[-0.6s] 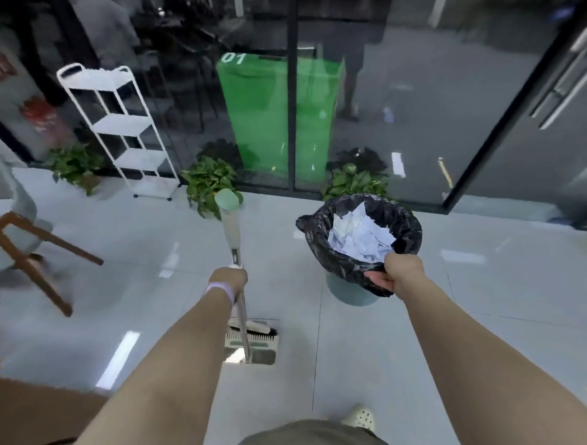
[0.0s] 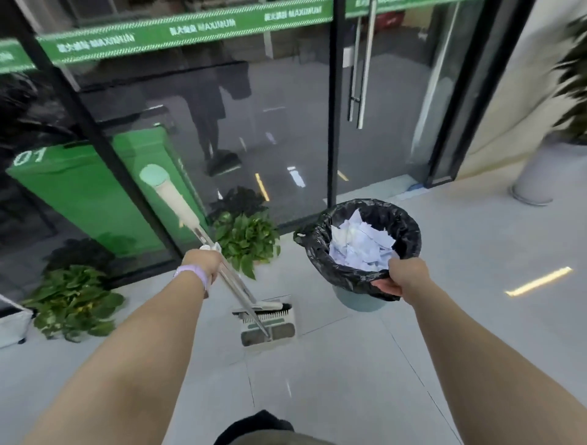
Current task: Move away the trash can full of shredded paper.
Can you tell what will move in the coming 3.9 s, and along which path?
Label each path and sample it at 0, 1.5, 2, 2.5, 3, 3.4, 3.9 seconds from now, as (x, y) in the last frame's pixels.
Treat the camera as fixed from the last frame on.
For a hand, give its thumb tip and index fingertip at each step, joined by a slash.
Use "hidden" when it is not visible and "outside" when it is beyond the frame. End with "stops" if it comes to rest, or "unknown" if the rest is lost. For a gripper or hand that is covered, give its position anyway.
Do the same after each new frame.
trash can with black liner and shredded paper: (361, 250) (377, 167) (356, 169) (349, 166) (353, 191) (342, 208) (339, 216)
white and green broom and dustpan set: (238, 290) (293, 229) (293, 230) (285, 238) stops
left hand: (215, 264)/(214, 268) (315, 160)/(315, 171) (310, 159)/(310, 165) (324, 161)/(314, 158) (345, 200)/(345, 203) (341, 217)/(340, 218) (336, 225)/(337, 227)
right hand: (393, 264)/(393, 271) (394, 168)/(393, 169) (369, 170)/(367, 174) (360, 167)/(360, 171) (368, 190)/(366, 192) (358, 210)/(356, 212) (350, 218)/(352, 222)

